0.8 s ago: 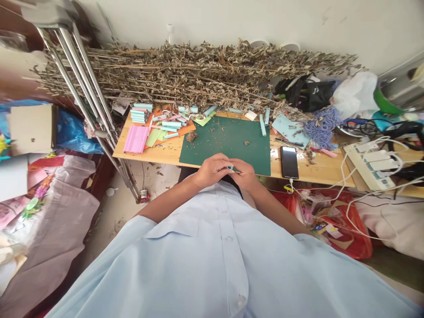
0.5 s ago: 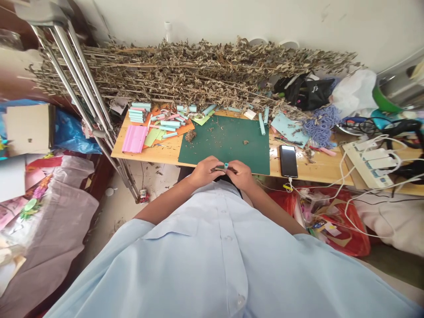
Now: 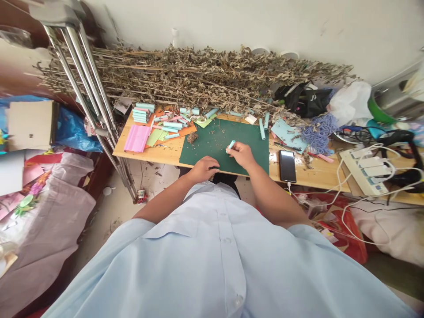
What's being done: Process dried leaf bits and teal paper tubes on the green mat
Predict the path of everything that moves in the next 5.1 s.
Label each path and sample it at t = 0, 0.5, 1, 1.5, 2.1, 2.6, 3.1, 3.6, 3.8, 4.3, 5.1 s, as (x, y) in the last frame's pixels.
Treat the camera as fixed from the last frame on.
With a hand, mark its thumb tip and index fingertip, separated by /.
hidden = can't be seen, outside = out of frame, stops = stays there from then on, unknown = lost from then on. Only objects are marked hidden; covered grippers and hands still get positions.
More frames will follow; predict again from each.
short teal paper tube: (231, 146) (222, 141) (221, 149) (225, 154) (224, 150) (228, 154) (232, 155) (218, 154) (214, 153) (209, 151) (210, 149)
thin dark stem piece: (214, 168) (202, 167) (192, 141) hidden hidden hidden (223, 152) (225, 152) (226, 152) (227, 152) (233, 154)
left hand: (220, 170)/(221, 169) (211, 166)/(210, 170) (193, 142)/(190, 133) (190, 146)/(189, 140) (196, 142)/(194, 134) (199, 136)/(199, 134) (223, 152)/(225, 148) (207, 154)/(209, 152) (207, 156)/(209, 153) (214, 161)/(215, 157) (231, 151)/(230, 151)
right hand: (225, 149)/(228, 149) (217, 145)/(219, 145) (219, 153)/(221, 154) (221, 155)/(221, 152) (219, 154)/(221, 152) (224, 156)/(224, 154) (226, 157)/(228, 157) (213, 159)/(219, 161) (209, 157)/(217, 161) (226, 154)/(226, 150) (231, 155)/(232, 152)

